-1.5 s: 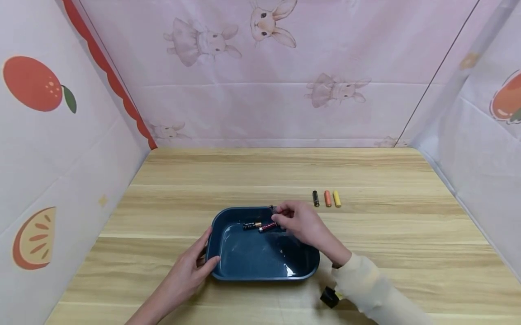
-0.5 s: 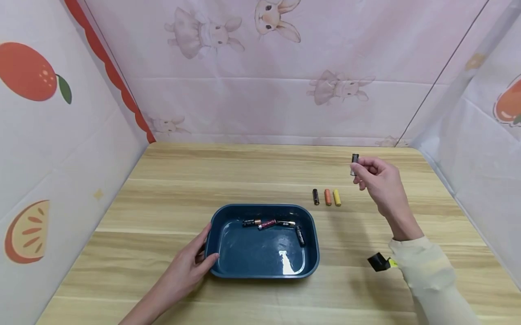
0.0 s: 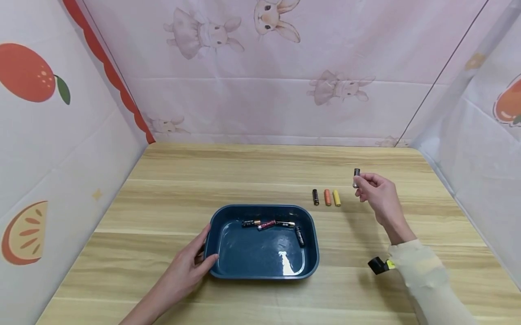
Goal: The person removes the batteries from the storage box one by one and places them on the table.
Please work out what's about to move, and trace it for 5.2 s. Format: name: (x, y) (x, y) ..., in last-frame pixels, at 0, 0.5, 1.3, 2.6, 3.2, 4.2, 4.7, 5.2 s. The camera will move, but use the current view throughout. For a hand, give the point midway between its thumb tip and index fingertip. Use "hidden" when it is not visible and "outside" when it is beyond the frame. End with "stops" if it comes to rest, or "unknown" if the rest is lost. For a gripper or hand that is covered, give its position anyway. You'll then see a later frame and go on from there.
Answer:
black and silver battery: (357, 177) (354, 190) (346, 195) stops
right hand: (350, 177) (348, 190) (342, 197) (340, 199) (342, 198) (314, 182) (257, 213) (248, 223)

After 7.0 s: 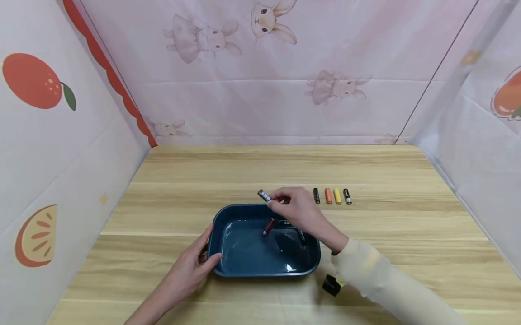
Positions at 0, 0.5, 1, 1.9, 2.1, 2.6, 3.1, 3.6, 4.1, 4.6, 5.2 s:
black and copper battery: (266, 197) (314, 166) (357, 163) (364, 189) (360, 191) (357, 196) stops
right hand: (265, 204) (311, 174) (353, 169) (358, 193) (356, 196) (352, 200) (351, 201) (352, 199) (355, 195) (356, 196) (319, 192)

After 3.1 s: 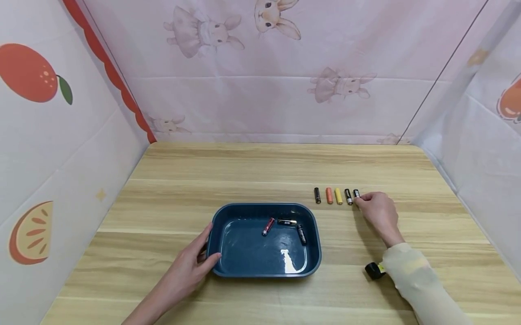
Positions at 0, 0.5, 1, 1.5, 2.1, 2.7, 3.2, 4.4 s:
dark red battery: (268, 227) (268, 227) (268, 227) (268, 227) (268, 227) (268, 227) (263, 226) (257, 216)
right hand: (351, 201) (353, 199) (355, 195) (357, 196) (321, 192) (265, 228) (259, 230) (255, 223)

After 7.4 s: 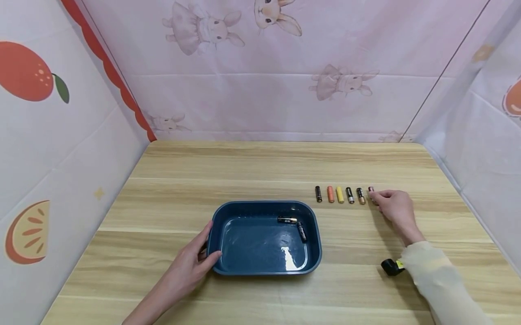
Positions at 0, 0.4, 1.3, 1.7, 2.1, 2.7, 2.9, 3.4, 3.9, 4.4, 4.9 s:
black and gold battery: (287, 219) (287, 219) (287, 219) (287, 219) (287, 219) (287, 219) (287, 219) (287, 219) (284, 221) (279, 224) (271, 221)
right hand: (367, 196) (365, 197) (367, 195) (368, 197) (367, 186) (361, 179) (347, 178) (303, 201) (281, 218) (277, 231) (267, 225)

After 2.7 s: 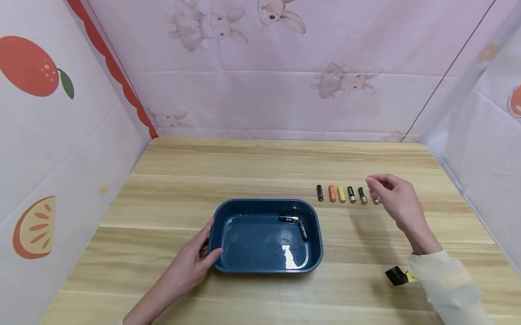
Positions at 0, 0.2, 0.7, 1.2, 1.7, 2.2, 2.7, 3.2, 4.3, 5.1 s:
black and gold battery: (288, 218) (288, 218) (288, 218) (286, 219) (280, 222) (272, 219) (286, 202) (330, 176) (396, 176) (387, 194)
right hand: (363, 178) (350, 177) (305, 199) (283, 216) (278, 229) (268, 223) (282, 206) (324, 179) (387, 176) (381, 194)

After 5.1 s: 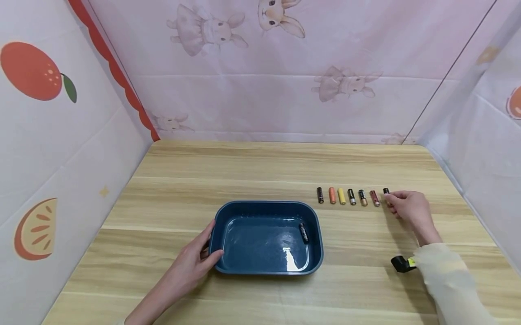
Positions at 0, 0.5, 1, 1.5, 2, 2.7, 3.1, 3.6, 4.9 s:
dark battery with white lettering: (304, 233) (304, 233) (304, 233) (304, 233) (304, 233) (304, 233) (304, 233) hidden (272, 216)
right hand: (382, 196) (380, 200) (379, 200) (383, 196) (384, 194) (346, 194) (304, 220) (295, 232) (269, 219)

